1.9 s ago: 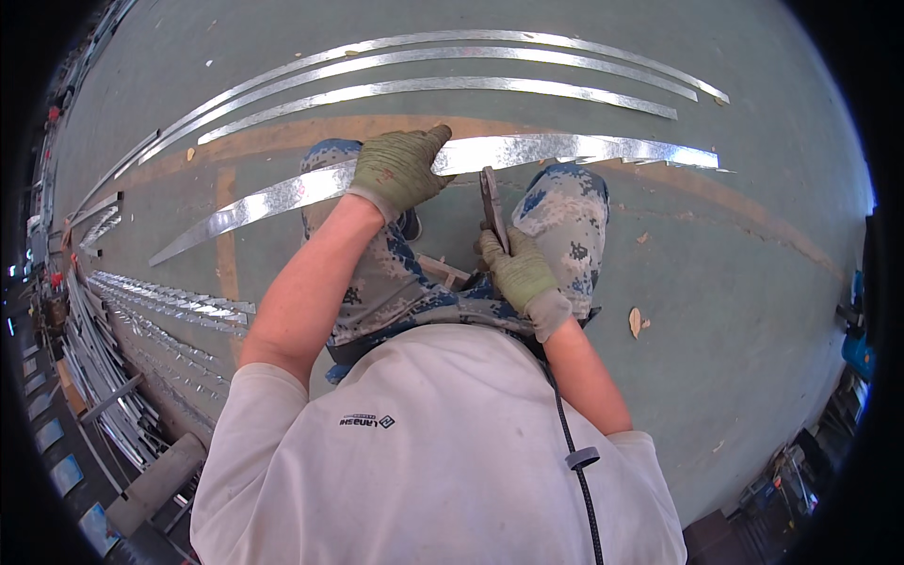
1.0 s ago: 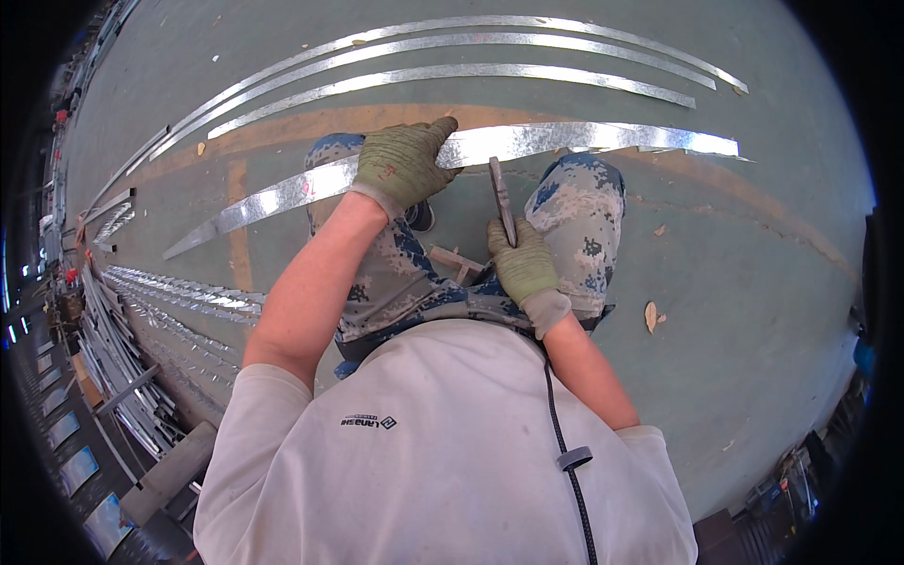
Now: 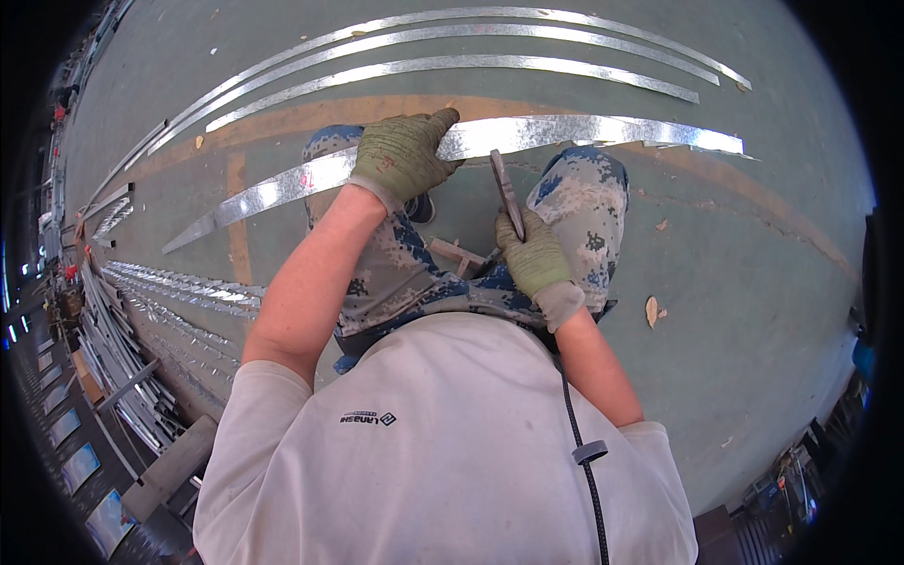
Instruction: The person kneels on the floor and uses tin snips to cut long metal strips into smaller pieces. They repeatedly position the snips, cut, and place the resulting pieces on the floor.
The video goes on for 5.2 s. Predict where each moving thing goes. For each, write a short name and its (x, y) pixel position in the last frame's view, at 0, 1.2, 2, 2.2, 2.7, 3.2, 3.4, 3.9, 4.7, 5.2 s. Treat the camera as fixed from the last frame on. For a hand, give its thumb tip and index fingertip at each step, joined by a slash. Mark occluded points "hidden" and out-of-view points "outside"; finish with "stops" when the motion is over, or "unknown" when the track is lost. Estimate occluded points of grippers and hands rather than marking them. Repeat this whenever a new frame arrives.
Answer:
notched shiny metal strip: (460, 140) (461, 143) (465, 142) (449, 148) (417, 152) (420, 152) (419, 150) (436, 143) (442, 138) (444, 142)
metal pliers-style snips: (507, 196) (501, 205) (502, 207) (504, 216) (490, 209) (487, 204) (487, 203) (484, 204) (484, 202) (492, 202)
left hand: (460, 155)/(451, 114) (454, 157)/(450, 120) (463, 163)/(454, 126) (469, 159)/(462, 120) (465, 129)/(467, 118) (461, 131)/(465, 119) (465, 130)/(468, 117) (429, 131)/(421, 135) stops
right hand: (500, 220)/(504, 216) (497, 217)/(472, 246) (489, 233)/(464, 246) (489, 240)/(472, 251) (473, 234)/(474, 238) (470, 226)/(474, 240) (471, 223)/(469, 235) (466, 232)/(460, 243) (481, 216)/(456, 246) (496, 223)/(471, 249)

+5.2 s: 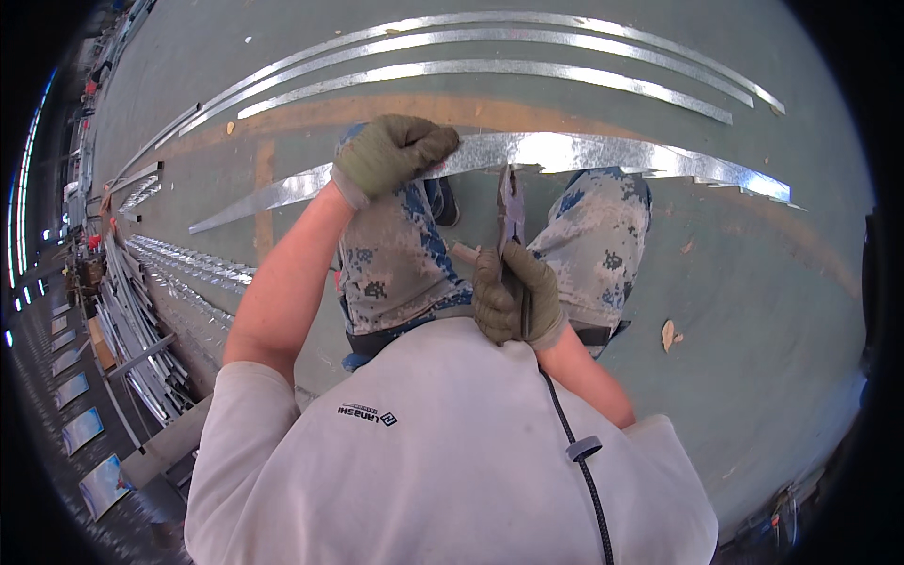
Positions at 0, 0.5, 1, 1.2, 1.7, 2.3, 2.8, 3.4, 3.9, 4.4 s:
notched shiny metal strip: (469, 153) (473, 149) (439, 146) (452, 141) (514, 123) (505, 119) (495, 106) (480, 111) (466, 136) (461, 144)
metal pliers-style snips: (511, 219) (509, 221) (497, 216) (502, 220) (613, 199) (574, 186) (547, 199) (545, 209) (551, 214) (527, 210)
left hand: (449, 137)/(442, 147) (455, 144)/(450, 130) (343, 192)/(333, 150) (345, 186)/(333, 150) (438, 164)/(431, 112) (444, 142)/(440, 103) (439, 129)/(432, 93) (447, 130)/(437, 100) (446, 153)/(440, 113) (437, 163)/(438, 119)
right hand: (514, 240)/(486, 265) (509, 235)/(466, 249) (491, 237)/(455, 250) (494, 239)/(460, 253) (604, 208)/(565, 200) (563, 190)/(535, 182) (524, 203)/(512, 203) (516, 216)/(511, 223) (534, 232)/(521, 231) (515, 234)/(509, 229)

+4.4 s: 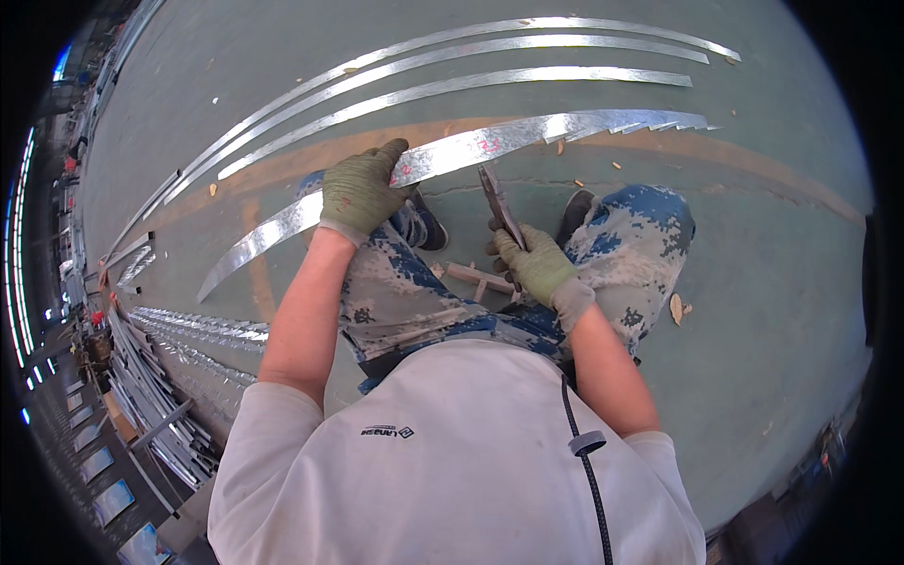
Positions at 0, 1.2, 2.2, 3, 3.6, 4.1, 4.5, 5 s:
notched shiny metal strip: (427, 161) (420, 162) (414, 175) (420, 163) (419, 161) (421, 161) (420, 162) (414, 165)
metal pliers-style snips: (501, 210) (499, 205) (490, 213) (493, 203) (515, 209) (488, 204) (483, 203) (480, 205)
left hand: (408, 184)/(401, 142) (408, 184)/(399, 145) (398, 194)/(398, 155) (409, 179)/(403, 145) (414, 179)/(407, 143) (419, 174)/(411, 144) (419, 176)/(409, 145) (396, 159)/(391, 141)
right hand: (495, 235)/(490, 233) (492, 227)/(498, 230) (489, 233)/(476, 256) (502, 213)/(465, 233) (508, 232)/(499, 234) (481, 230)/(480, 229) (475, 226)/(471, 225) (471, 228)/(474, 245)

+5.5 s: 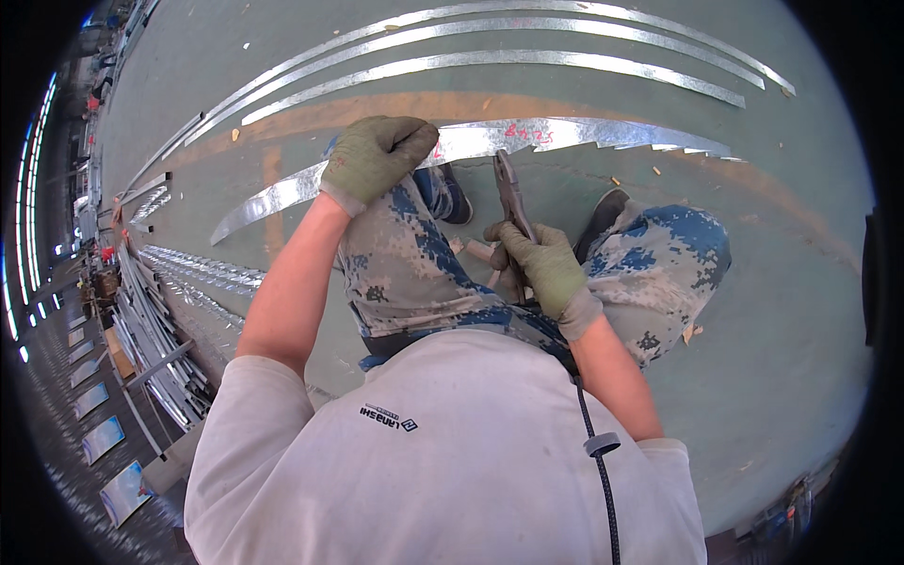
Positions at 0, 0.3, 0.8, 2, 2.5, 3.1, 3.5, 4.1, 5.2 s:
notched shiny metal strip: (452, 143) (452, 144) (460, 135) (440, 141) (444, 135) (496, 120) (500, 128) (489, 124) (474, 129)
metal pliers-style snips: (514, 199) (517, 206) (515, 196) (528, 203) (518, 216) (535, 212) (550, 195) (538, 181) (540, 190)
left hand: (431, 137)/(424, 132) (427, 136)/(422, 137) (434, 131)/(427, 131) (401, 94)/(406, 80) (343, 146)/(339, 152) (418, 127)/(399, 131) (450, 156)/(437, 106) (451, 145)/(443, 104) (455, 149)/(446, 116)
right hand: (502, 226)/(489, 241) (525, 230)/(490, 248) (520, 210)/(478, 234) (527, 224)/(490, 231) (512, 233)/(490, 240) (521, 233)/(507, 237) (533, 219)/(526, 225) (534, 210)/(524, 215) (525, 208)/(523, 210)

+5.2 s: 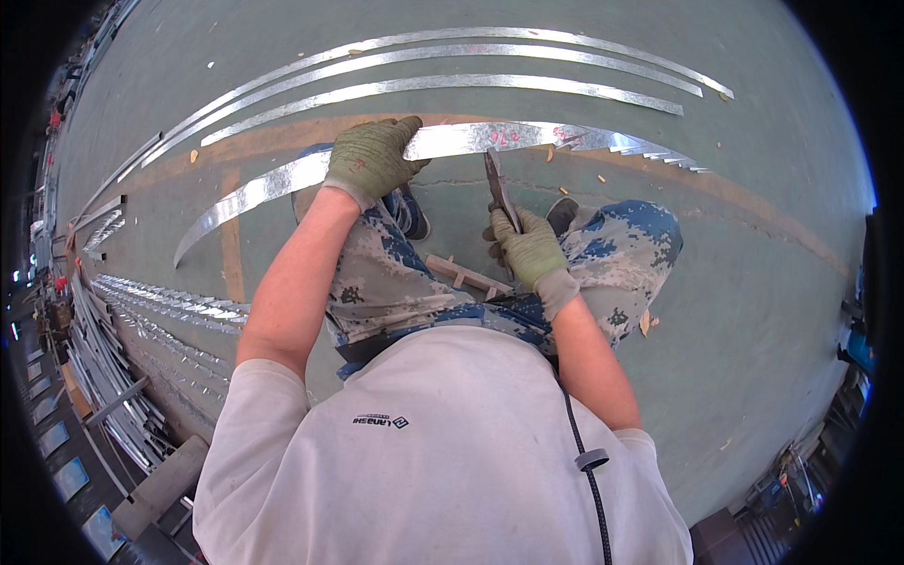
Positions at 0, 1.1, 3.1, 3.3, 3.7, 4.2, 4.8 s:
notched shiny metal strip: (441, 140) (444, 144) (444, 143) (446, 141) (447, 139) (454, 141) (466, 138)
metal pliers-style snips: (501, 195) (503, 196) (480, 203) (478, 201) (484, 198) (476, 206) (477, 208)
left hand: (424, 158)/(415, 128) (419, 166)/(414, 127) (426, 137)/(425, 125) (426, 139)/(423, 125) (428, 137)/(423, 121) (425, 141)/(423, 118) (498, 158)/(506, 178)
right hand: (489, 212)/(486, 215) (509, 214)/(476, 236) (478, 217)/(453, 241) (477, 215)/(450, 235) (480, 210)/(457, 233) (488, 211)/(453, 231) (489, 207)/(463, 241)

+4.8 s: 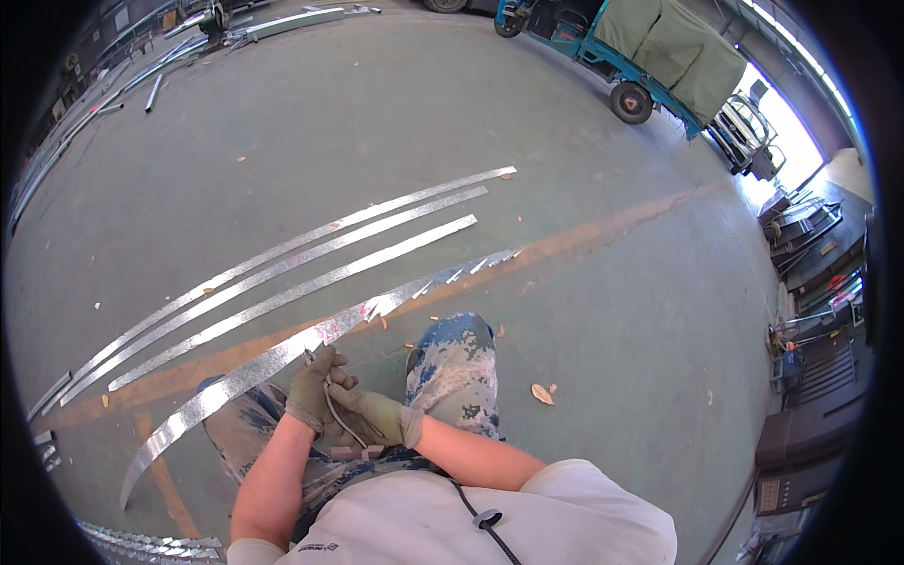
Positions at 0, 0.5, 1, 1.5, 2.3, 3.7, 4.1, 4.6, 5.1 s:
notched shiny metal strip: (299, 345) (294, 348) (302, 351) (283, 352) (284, 351) (268, 361) (258, 377) (304, 340) (322, 333)
metal pliers-style snips: (328, 391) (327, 385) (323, 394) (339, 385) (330, 387) (258, 375) (214, 548) hidden hidden
left hand: (326, 349)/(340, 361) (328, 349)/(342, 354) (327, 370)/(342, 373) (341, 348)/(349, 353) (227, 396)/(202, 368) (201, 422)/(187, 389) (208, 432)/(191, 399) (257, 410)/(248, 378) (242, 403)/(237, 377)
right hand: (334, 386)/(329, 418) (332, 393)/(336, 423) (338, 401)/(335, 428) (343, 393)/(325, 415) (337, 399)/(322, 426) (331, 405)/(324, 375) (314, 545)/(297, 509) (289, 521)/(267, 487) (300, 531)/(276, 503)

